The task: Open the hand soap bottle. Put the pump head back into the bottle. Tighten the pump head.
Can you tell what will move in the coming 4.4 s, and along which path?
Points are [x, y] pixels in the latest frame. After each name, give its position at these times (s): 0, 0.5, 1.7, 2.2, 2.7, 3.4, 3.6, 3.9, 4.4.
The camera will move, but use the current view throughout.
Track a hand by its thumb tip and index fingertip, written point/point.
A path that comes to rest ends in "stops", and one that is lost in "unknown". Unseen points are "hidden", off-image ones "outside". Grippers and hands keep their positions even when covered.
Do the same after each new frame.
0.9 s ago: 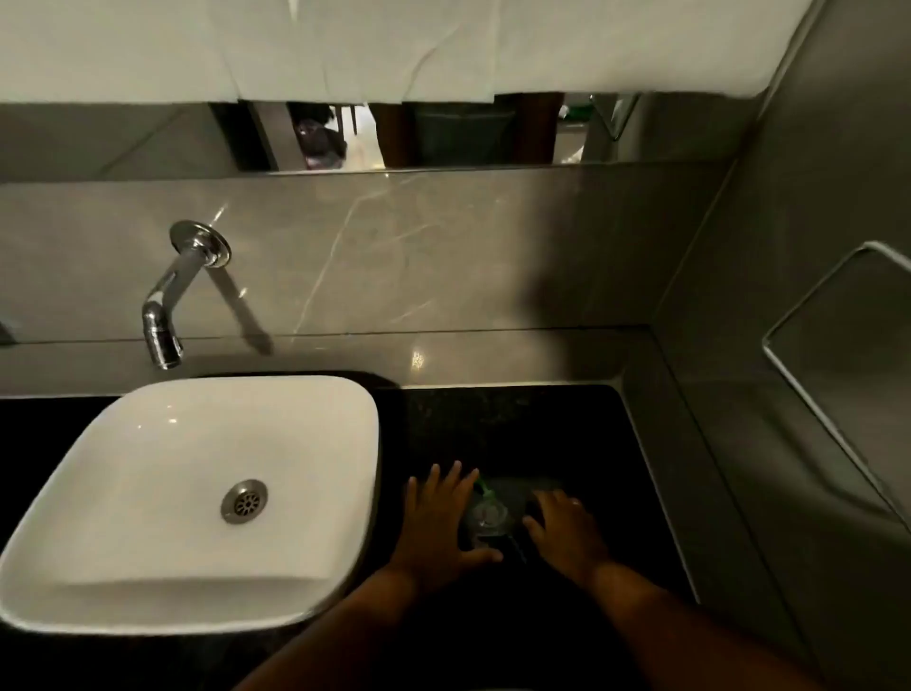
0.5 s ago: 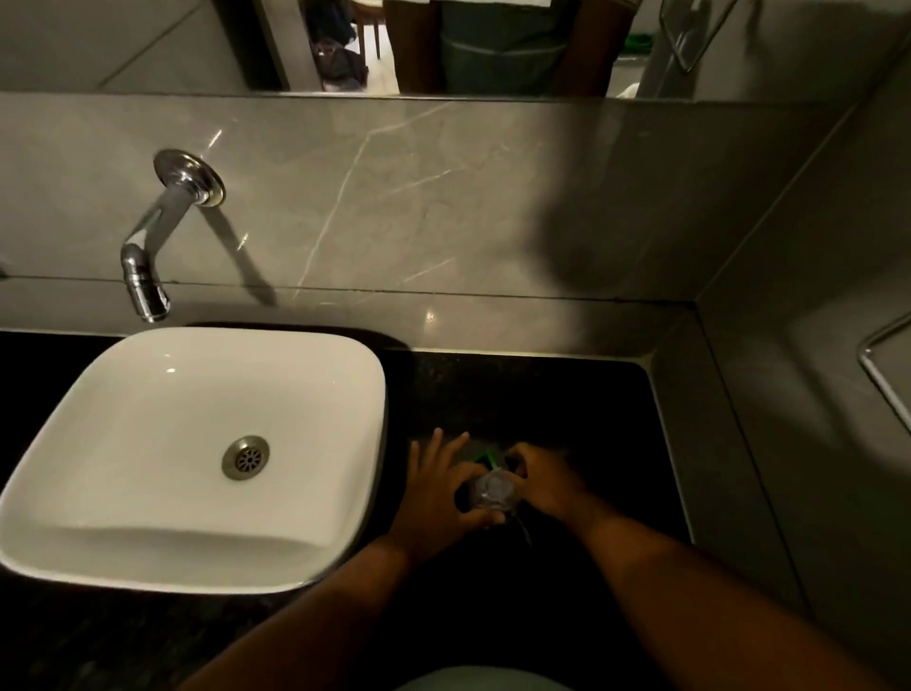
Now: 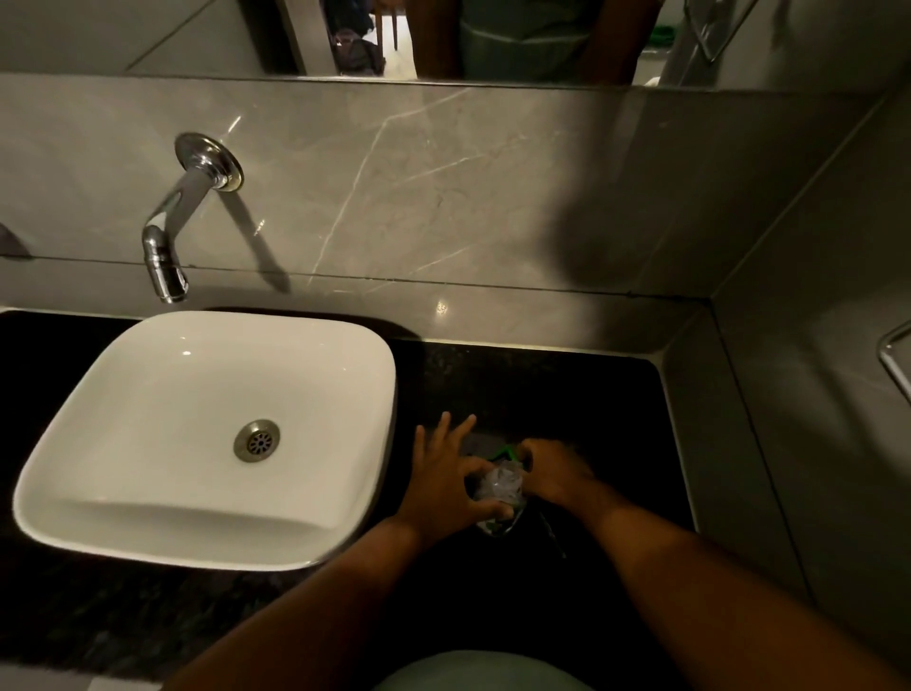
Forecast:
green pump head with dip tube: [515, 467] [546, 345] [508, 457] [508, 457] [507, 454] stops
right hand: [507, 474]/[523, 472] [549, 342]/[551, 344] [482, 476]/[525, 420] [492, 481]/[525, 415] [496, 477]/[528, 419] [489, 470]/[518, 424] [488, 466]/[501, 423] [499, 468]/[490, 440] [491, 468]/[488, 443]

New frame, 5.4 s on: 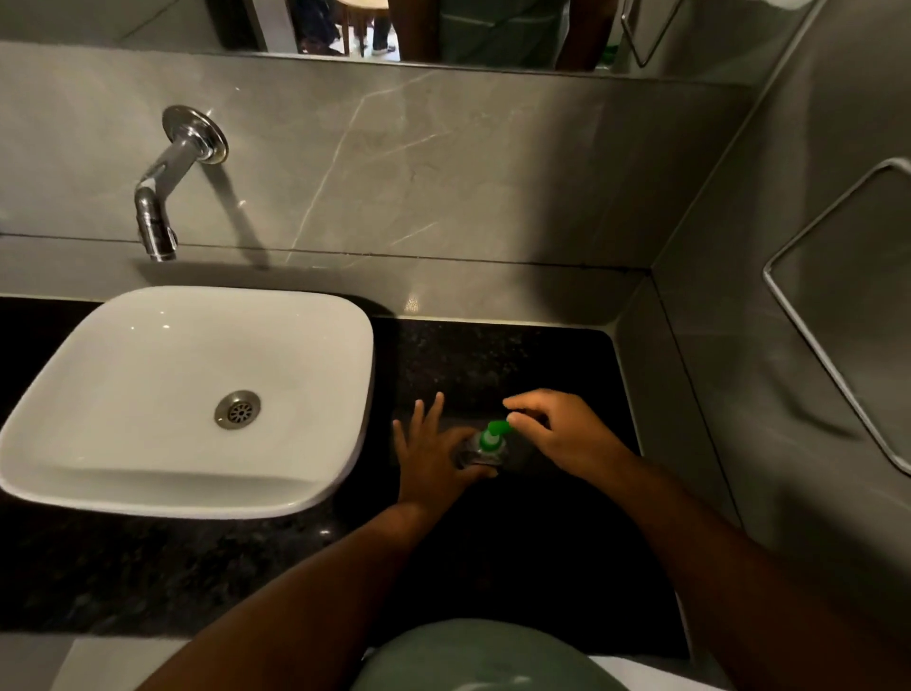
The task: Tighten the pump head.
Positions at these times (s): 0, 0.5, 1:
right hand: [508, 417]/[503, 403] [493, 432]/[499, 436] [493, 430]/[496, 432]

